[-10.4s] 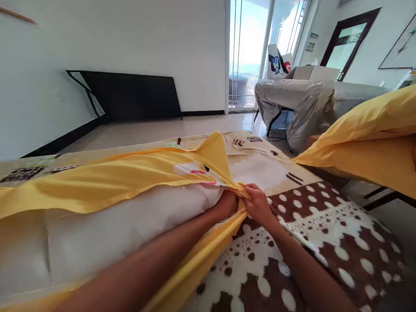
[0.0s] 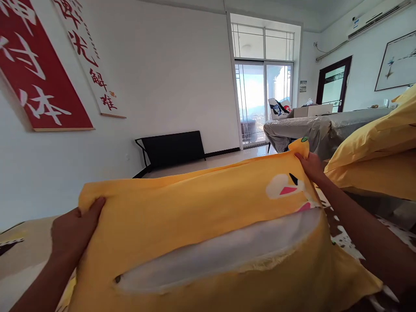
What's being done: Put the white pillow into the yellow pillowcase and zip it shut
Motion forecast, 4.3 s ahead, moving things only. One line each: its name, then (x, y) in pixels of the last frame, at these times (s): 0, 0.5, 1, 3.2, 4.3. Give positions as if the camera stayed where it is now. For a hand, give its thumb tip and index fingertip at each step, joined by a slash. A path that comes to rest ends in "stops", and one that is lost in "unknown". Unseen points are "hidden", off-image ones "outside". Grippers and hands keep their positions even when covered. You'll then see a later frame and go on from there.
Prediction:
yellow pillowcase: (208, 230) (229, 258) (220, 252) (219, 243) (213, 222)
white pillow: (218, 249) (227, 244) (220, 243) (218, 232) hidden
right hand: (296, 155)/(297, 158) (294, 214)/(290, 225) (294, 208)/(294, 210) (268, 183)/(269, 185) (286, 180)/(285, 177)

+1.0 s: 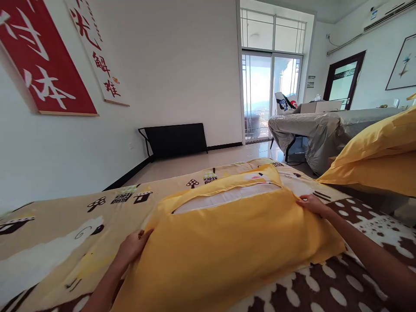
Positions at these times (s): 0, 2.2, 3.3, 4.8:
yellow pillowcase: (224, 238) (226, 228) (221, 208) (215, 219)
white pillow: (224, 230) (225, 218) hidden (216, 223)
left hand: (151, 228)/(146, 235) (166, 202)/(168, 206) (163, 202)/(166, 201) (183, 222)/(178, 235)
right hand: (298, 201)/(297, 203) (276, 174)/(275, 177) (293, 172)/(293, 169) (280, 186)/(280, 191)

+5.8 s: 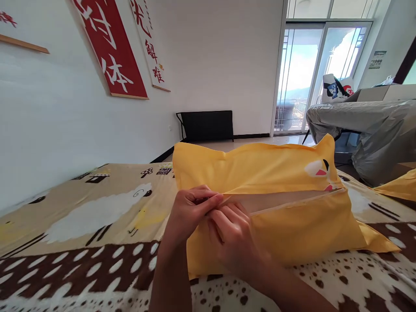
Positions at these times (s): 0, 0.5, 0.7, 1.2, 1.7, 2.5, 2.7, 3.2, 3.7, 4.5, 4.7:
yellow pillowcase: (266, 212) (266, 213) (266, 213) (269, 213) (272, 214) (273, 212) (274, 213) (270, 212) (264, 211) (257, 211) (256, 205)
white pillow: (270, 203) (269, 202) (270, 202) (273, 202) (276, 199) (278, 196) (279, 195) (276, 193) (286, 188) hidden hidden
left hand: (221, 198)/(222, 204) (224, 198)/(227, 201) (224, 197)/(227, 202) (229, 196)/(230, 201) (214, 206)/(223, 199) (222, 207)/(228, 194) (229, 197)/(230, 200) (226, 185)/(225, 195) (227, 184)/(216, 197) (231, 192)/(215, 203) (230, 188)/(216, 201)
right hand: (216, 219)/(212, 230) (223, 214)/(218, 225) (216, 215)/(218, 226) (223, 211)/(222, 221) (229, 207)/(227, 213) (236, 204)/(235, 212) (238, 200)/(236, 206) (233, 196)/(233, 201) (251, 186)/(254, 193) (295, 189)/(295, 192) (301, 186)/(301, 190)

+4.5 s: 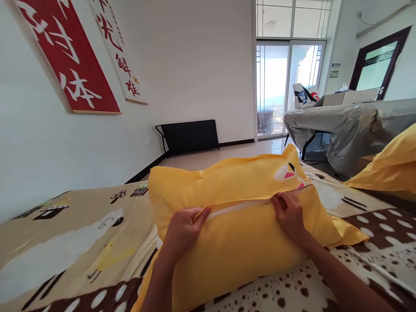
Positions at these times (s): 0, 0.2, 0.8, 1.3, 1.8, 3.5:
yellow pillowcase: (237, 227) (236, 221) (247, 213) (237, 201) (235, 205) (249, 201)
left hand: (208, 210)/(191, 226) (207, 207)/(192, 224) (266, 192)/(270, 181) (263, 185)/(264, 192) (273, 189)/(268, 200) (276, 194)/(268, 201)
right hand: (273, 197)/(274, 200) (278, 193)/(279, 197) (284, 191)/(280, 196) (277, 189)/(278, 193) (292, 185)/(294, 189) (316, 175)/(311, 175)

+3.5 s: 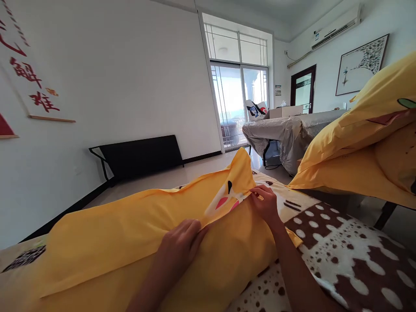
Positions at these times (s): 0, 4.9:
yellow pillowcase: (169, 247) (178, 279)
left hand: (203, 228)/(196, 239) (16, 272)/(13, 268)
right hand: (253, 191)/(249, 191) (255, 185)/(258, 178)

